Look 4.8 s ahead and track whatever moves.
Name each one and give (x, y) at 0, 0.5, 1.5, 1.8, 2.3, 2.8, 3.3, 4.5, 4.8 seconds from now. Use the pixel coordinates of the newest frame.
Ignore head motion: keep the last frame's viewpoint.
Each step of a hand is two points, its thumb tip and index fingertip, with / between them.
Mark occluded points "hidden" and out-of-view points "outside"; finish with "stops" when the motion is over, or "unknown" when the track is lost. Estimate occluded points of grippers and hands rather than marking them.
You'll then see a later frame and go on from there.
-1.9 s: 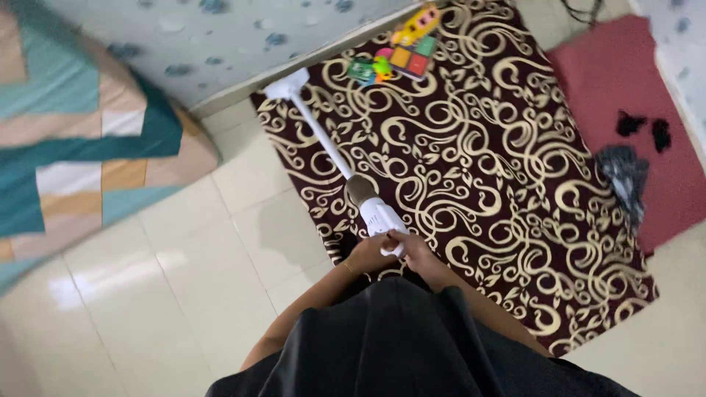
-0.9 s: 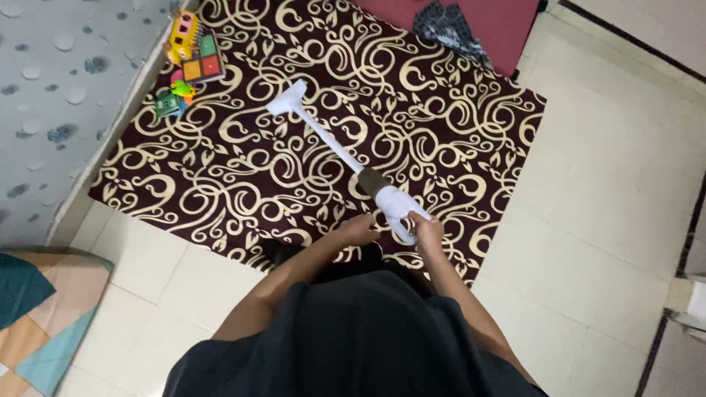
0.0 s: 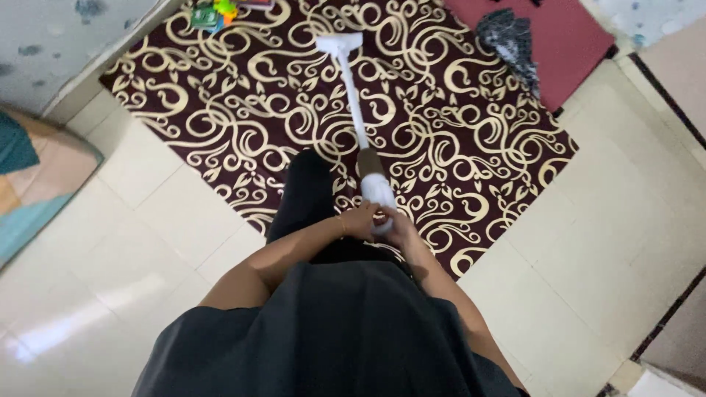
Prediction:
white stick vacuum cleaner: (367, 157) (321, 92) (331, 12) (337, 30) (388, 96) (454, 145) (440, 110) (388, 18) (394, 29)
left hand: (373, 243)/(378, 205) (342, 182)/(329, 144) (350, 85)/(342, 40) (358, 106)/(349, 59) (382, 177)/(394, 131) (429, 214)/(459, 189) (403, 180)/(433, 153) (382, 41)/(389, 57) (390, 22)/(402, 37)
right hand: (383, 206)/(373, 209) (338, 145)/(333, 149) (347, 61)/(344, 67) (356, 81)/(354, 92) (395, 151)/(389, 157) (450, 204)/(445, 201) (421, 166)/(421, 163) (394, 77)/(399, 61) (393, 97)/(413, 65)

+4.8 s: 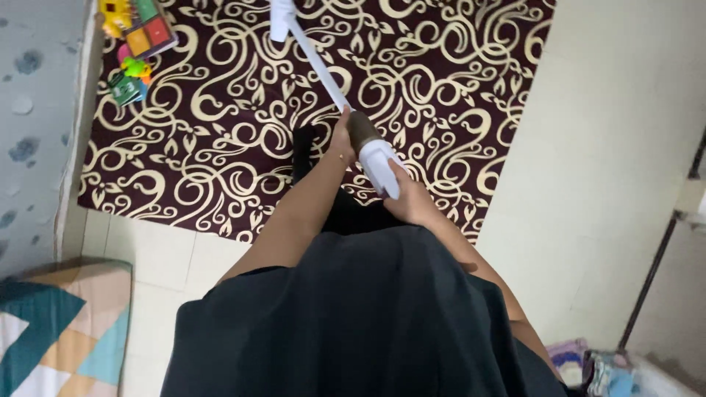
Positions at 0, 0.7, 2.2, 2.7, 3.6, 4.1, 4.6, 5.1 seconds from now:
white stick vacuum cleaner: (356, 121) (358, 102) (358, 75) (353, 91) (352, 143) (287, 143) (220, 108) (220, 78)
left hand: (346, 105)/(363, 114) (369, 98)/(360, 87) (367, 71)/(358, 62) (369, 86)/(358, 85) (382, 159)/(369, 164) (325, 191)/(312, 192) (283, 177)/(244, 159) (258, 140)/(250, 119)
right hand: (387, 201)/(393, 159) (410, 218)/(424, 217) (420, 208)/(441, 214) (410, 206)/(422, 203) (398, 194)/(397, 201) (328, 192)/(323, 193) (262, 146)/(267, 157) (263, 112)/(271, 115)

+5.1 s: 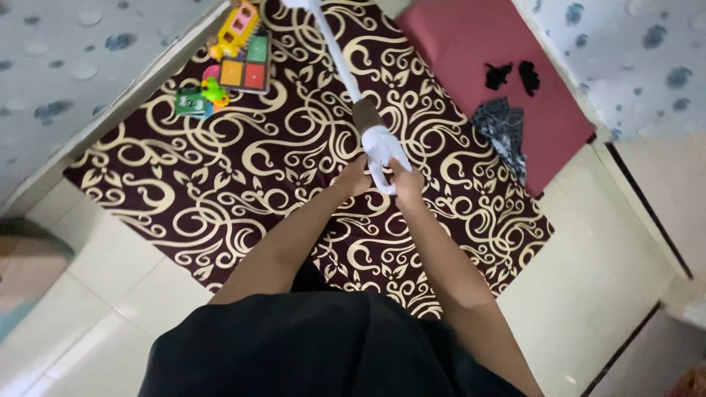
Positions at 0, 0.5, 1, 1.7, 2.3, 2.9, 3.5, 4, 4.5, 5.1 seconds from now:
white stick vacuum cleaner: (363, 109) (392, 204) (398, 174) (403, 180) (402, 158) (390, 99) (448, 178) (495, 258) (483, 242) (457, 188)
left hand: (369, 179)/(366, 153) (406, 261)/(409, 248) (409, 260)/(396, 211) (404, 250)/(408, 234) (406, 224)/(405, 208) (412, 187)/(405, 136) (442, 262)/(455, 215) (451, 327)/(485, 293) (439, 291)/(454, 264) (395, 224)/(428, 198)
right hand: (391, 158)/(393, 161) (413, 268)/(411, 271) (414, 220)/(406, 222) (426, 237)/(419, 241) (422, 216)/(416, 219) (412, 148)/(409, 153) (460, 235)/(458, 238) (477, 308)/(470, 305) (448, 275)/(442, 271) (413, 206)/(407, 203)

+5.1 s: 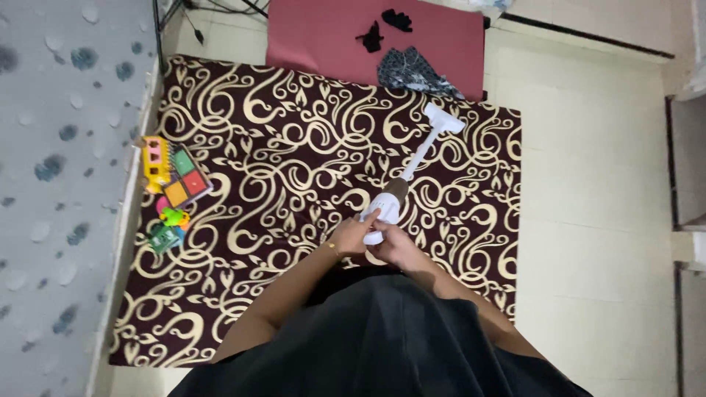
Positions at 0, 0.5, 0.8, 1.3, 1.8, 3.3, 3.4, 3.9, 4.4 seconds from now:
white stick vacuum cleaner: (398, 185) (386, 159) (397, 115) (424, 25) (446, 1) (458, 48) (461, 54) (435, 83) (376, 111)
left hand: (366, 244)/(379, 207) (347, 210)/(364, 175) (351, 155)/(376, 125) (363, 50)/(397, 27) (389, 17)/(428, 6) outside outside outside outside/(369, 2)
right hand: (375, 220)/(369, 221) (376, 195)/(370, 200) (378, 143)/(371, 148) (396, 44)/(385, 53) (414, 25)/(404, 30) (431, 69)/(427, 76) (436, 76)/(431, 78) (402, 104)/(405, 122) (329, 115)/(328, 124)

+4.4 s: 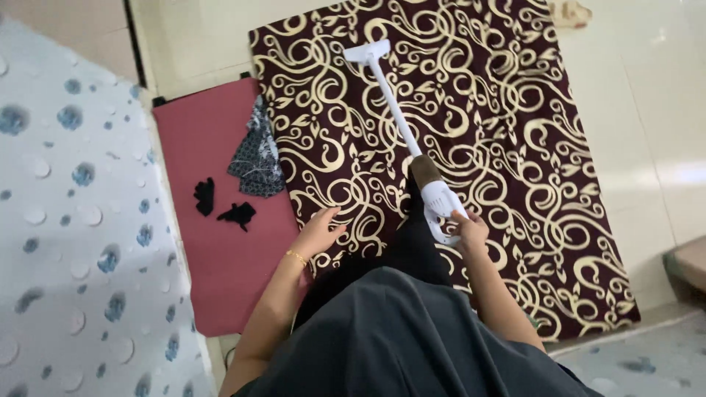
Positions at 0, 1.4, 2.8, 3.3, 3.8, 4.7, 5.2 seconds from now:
white stick vacuum cleaner: (422, 164) (440, 70) outside outside outside outside outside
left hand: (344, 226)/(337, 207) (419, 137)/(424, 111) (487, 38)/(498, 14) (477, 7)/outside outside outside outside
right hand: (452, 210)/(456, 208) (423, 114)/(415, 114) (499, 11)/(489, 14) outside outside outside outside

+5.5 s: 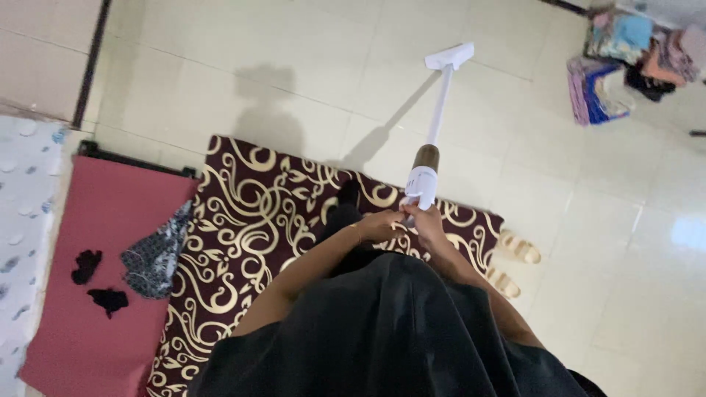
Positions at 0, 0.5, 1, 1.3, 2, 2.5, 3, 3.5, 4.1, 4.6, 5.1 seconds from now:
white stick vacuum cleaner: (428, 152) (408, 96) (406, 106) (415, 106) (435, 125) (405, 167) (384, 159) (356, 138) (305, 113) (272, 91) (264, 84)
left hand: (404, 237)/(406, 227) (389, 166)/(395, 150) (378, 175)/(385, 160) (396, 178)/(401, 162) (446, 197)/(446, 179) (448, 216)/(437, 205) (436, 207)/(422, 201) (414, 190)/(397, 179) (358, 164)/(347, 161) (325, 145)/(316, 145) (315, 139)/(309, 139)
right hand: (407, 207)/(408, 204) (399, 146)/(397, 143) (397, 150)/(396, 153) (411, 153)/(410, 153) (453, 171)/(458, 170) (447, 195)/(451, 193) (423, 185)/(422, 189) (383, 174)/(387, 169) (332, 151)/(337, 151) (298, 127)/(302, 130) (289, 124)/(295, 127)

